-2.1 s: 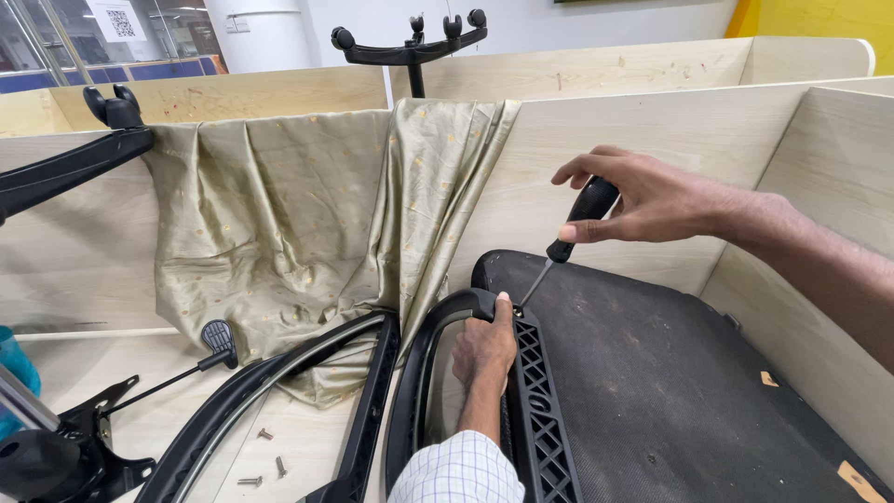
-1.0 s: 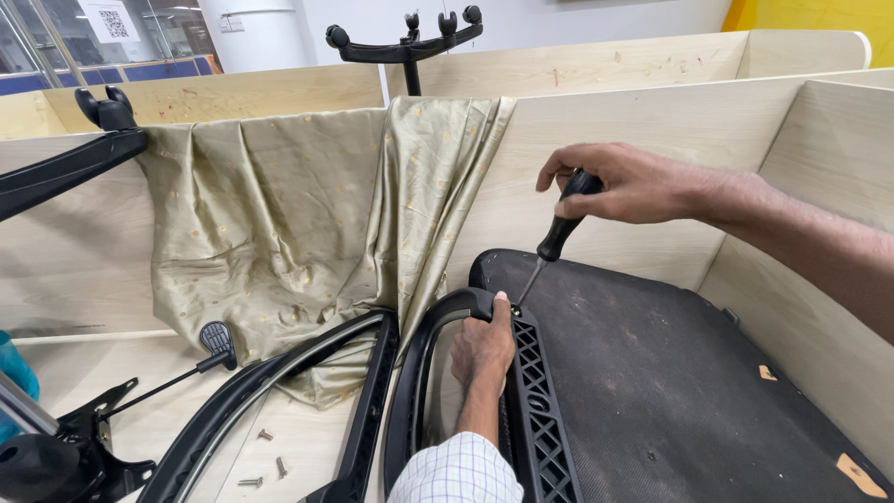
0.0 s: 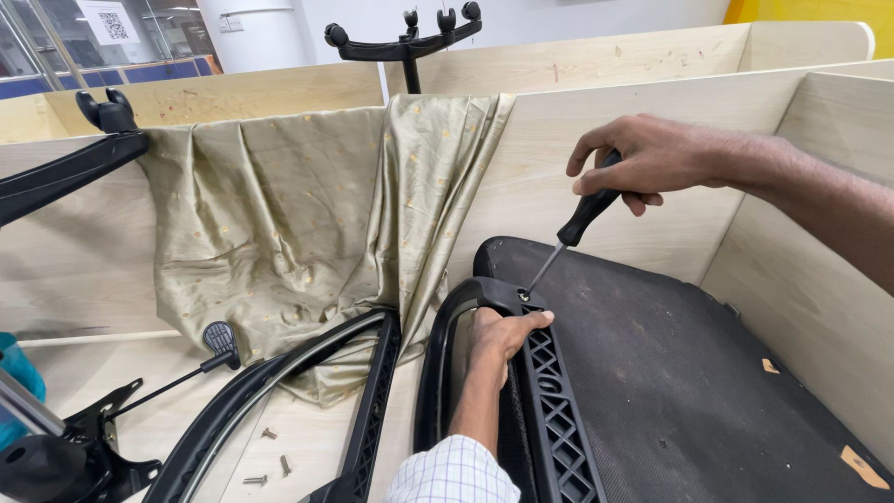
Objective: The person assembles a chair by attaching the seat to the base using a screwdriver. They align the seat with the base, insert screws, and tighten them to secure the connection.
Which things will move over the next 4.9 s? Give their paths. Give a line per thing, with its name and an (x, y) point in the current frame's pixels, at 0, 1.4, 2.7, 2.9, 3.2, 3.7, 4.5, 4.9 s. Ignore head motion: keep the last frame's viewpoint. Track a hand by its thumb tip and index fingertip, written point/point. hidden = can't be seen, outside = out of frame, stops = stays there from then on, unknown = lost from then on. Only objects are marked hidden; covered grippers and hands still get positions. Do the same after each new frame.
black-handled screwdriver: (577, 225) (578, 226) (628, 330) (628, 325) (615, 321) (626, 309) (634, 295) (637, 303)
black loop armrest: (503, 388) (495, 394) (482, 397) (480, 396) (482, 397) (483, 397) (516, 389) (500, 394)
left hand: (549, 322)/(518, 325) (544, 325)/(508, 334) (539, 329)/(494, 333) (537, 329)/(494, 334) (537, 330)/(489, 335) (537, 328)/(490, 333) (567, 316)/(517, 322) (560, 322)/(502, 328)
right hand: (582, 187)/(589, 176) (585, 183)/(577, 140) (519, 305)/(521, 304) (517, 307)/(525, 306) (520, 314)/(525, 305) (522, 309)/(531, 301) (532, 305)/(532, 282) (535, 317)/(532, 296)

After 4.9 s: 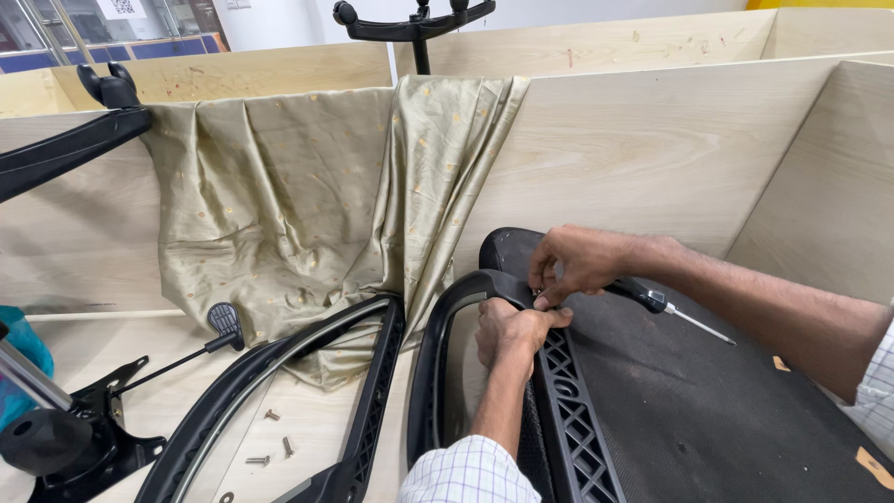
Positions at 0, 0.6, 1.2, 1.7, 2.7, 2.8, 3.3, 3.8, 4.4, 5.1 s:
black-handled screwdriver: (652, 300) (648, 302) (642, 311) (642, 315) (640, 318) (635, 323) (633, 324) (636, 323) (640, 326) (631, 321)
right hand: (545, 309)/(543, 288) (538, 302)/(552, 291) (537, 299)/(551, 289) (528, 303)/(539, 292) (532, 303)/(537, 293) (549, 301)/(541, 291) (540, 302)/(538, 293) (550, 303)/(542, 287) (533, 300)/(545, 294) (538, 301)/(538, 289)

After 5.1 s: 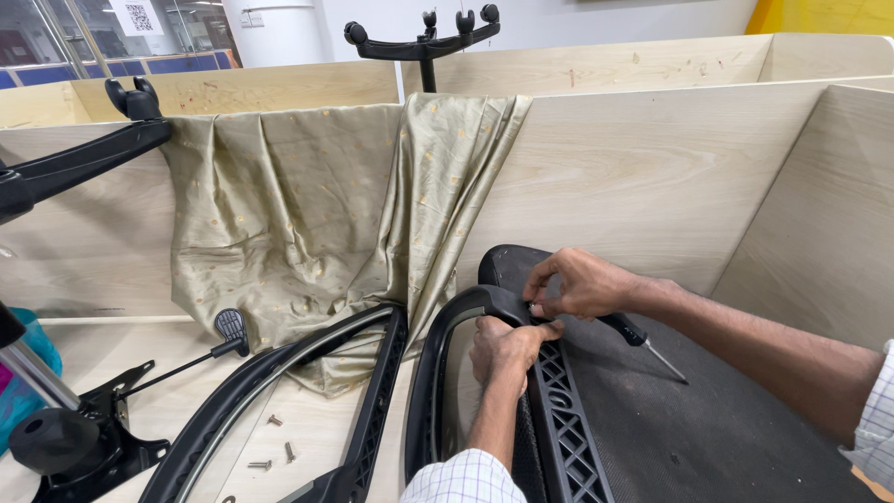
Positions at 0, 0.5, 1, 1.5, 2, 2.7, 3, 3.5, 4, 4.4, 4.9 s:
black-handled screwdriver: (633, 334) (631, 332) (633, 333) (637, 335) (637, 336) (633, 336) (635, 335) (636, 337) (635, 326) (684, 377) (694, 415)
black loop armrest: (499, 395) (499, 395) (498, 396) (498, 395) (495, 395) (494, 397) (493, 397) (494, 397) (491, 398) (480, 409) (477, 413)
long metal screw: hidden hidden hidden hidden hidden hidden (530, 300) (532, 294) (534, 288) (569, 329) (564, 377)
left hand: (560, 328)/(506, 332) (561, 328)/(505, 333) (560, 326)/(503, 333) (561, 328)/(503, 333) (559, 327)/(500, 331) (559, 328)/(501, 332) (558, 328)/(503, 334) (559, 329)/(499, 335) (556, 330)/(494, 335) (549, 337)/(506, 347) (547, 336)/(525, 351)
right hand: (540, 312)/(540, 301) (533, 310)/(529, 299) (535, 311)/(532, 302) (536, 313)/(536, 306) (533, 310)/(536, 303) (537, 309)/(530, 302) (541, 310)/(532, 291) (534, 312)/(529, 301) (546, 281)/(544, 276) (573, 321)/(573, 317) (564, 366)/(566, 366)

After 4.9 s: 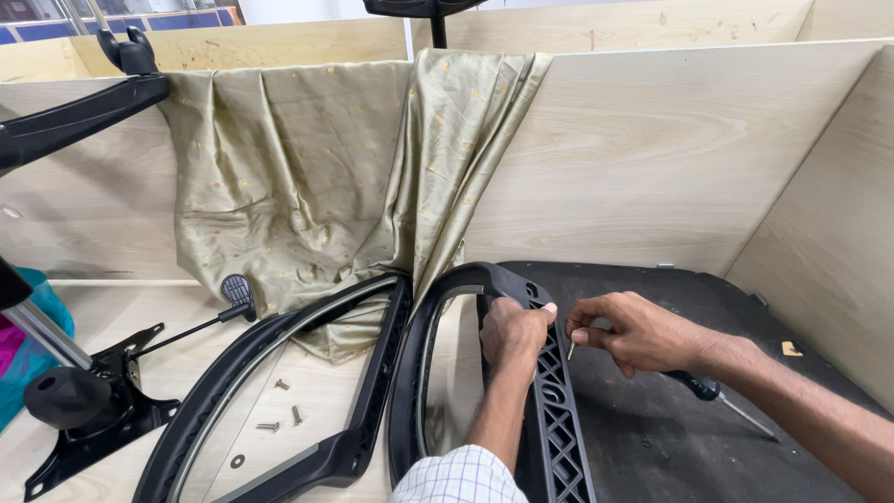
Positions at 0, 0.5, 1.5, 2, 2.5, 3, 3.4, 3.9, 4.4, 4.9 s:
black-handled screwdriver: (703, 387) (719, 390) (605, 399) (530, 389) (500, 401) (579, 414) (835, 486) outside outside (885, 502)
black loop armrest: (483, 384) (499, 374) (298, 359) (301, 387) (299, 407) stops
black chair seat: (677, 398) (677, 398) (677, 398) (677, 398) (677, 398) (677, 398) (677, 398) (630, 424) (621, 420) (594, 423)
long metal screw: (571, 349) (593, 337) (491, 363) (432, 340) (402, 348) (354, 359) (295, 410) (332, 415) stops
left hand: (555, 308)/(532, 324) (577, 294)/(543, 305) (428, 315)/(398, 306) (410, 368)/(389, 350) (389, 347)/(398, 354) (351, 368)/(350, 368) (295, 395)/(284, 403) (522, 447)/(469, 409) (484, 466)/(426, 444) (440, 472)/(387, 462)
right hand: (571, 339)/(574, 339) (595, 322)/(598, 323) (492, 350)/(491, 347) (429, 331)/(431, 323) (394, 337)/(406, 333) (451, 352)/(479, 324) (670, 418)/(716, 379) (791, 449)/(865, 468) (762, 464)/(827, 474) (733, 451)/(774, 409)

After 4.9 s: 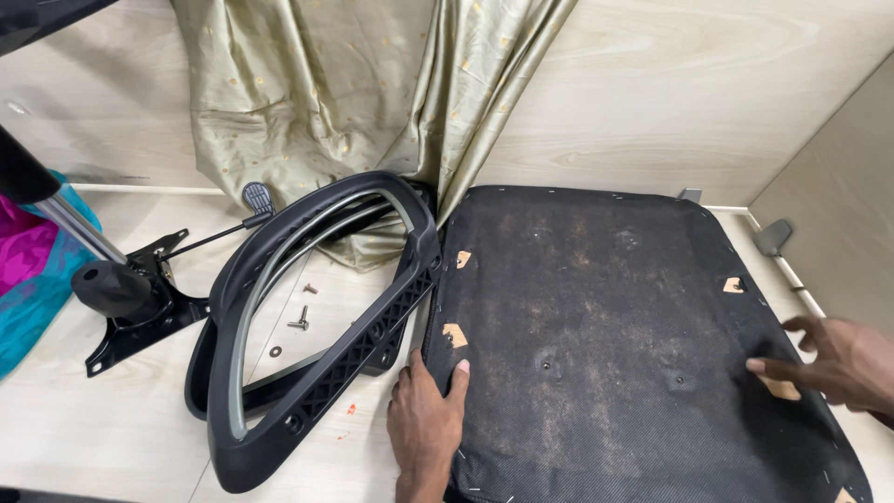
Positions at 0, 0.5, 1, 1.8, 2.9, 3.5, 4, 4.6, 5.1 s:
black-handled screwdriver: (886, 418) (699, 312) (483, 292) (343, 281) (334, 305) stops
black chair seat: (615, 335) (608, 314) stops
left hand: (465, 370)/(415, 360) (549, 344)/(518, 317) (457, 310)/(481, 354) (345, 300)/(353, 307) (84, 121)/(13, 120) (92, 156)/outside (126, 180)/(51, 166) (410, 267)/(381, 237) (294, 248)/(255, 227)
right hand: (745, 367)/(794, 332) (734, 190)/(730, 195) (567, 191)/(536, 212) (469, 365)/(477, 340) (482, 366)/(491, 340) (489, 366)/(500, 338) (480, 364)/(487, 334) (511, 347)/(534, 326) (519, 348)/(534, 322)

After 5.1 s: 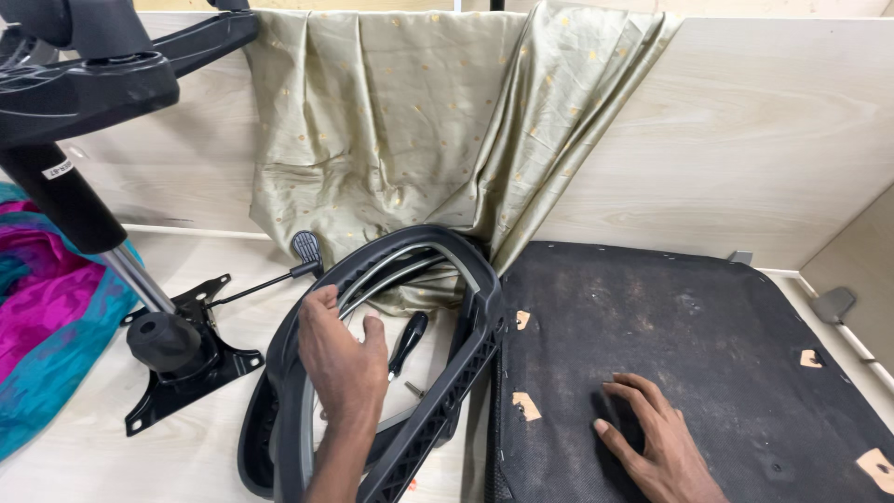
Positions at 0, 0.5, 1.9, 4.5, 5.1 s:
wheeled chair base with gas lift and mounting plate: (67, 203) (67, 203) (4, 198) (676, 93) (787, 162)
left hand: (376, 315)/(335, 292) (250, 309)/(131, 312) (100, 221)/(17, 213) (664, 142)/(637, 116) (778, 199)/(738, 170)
right hand: (597, 422)/(606, 391) (426, 380)/(471, 286) (152, 206)/(244, 69) unknown

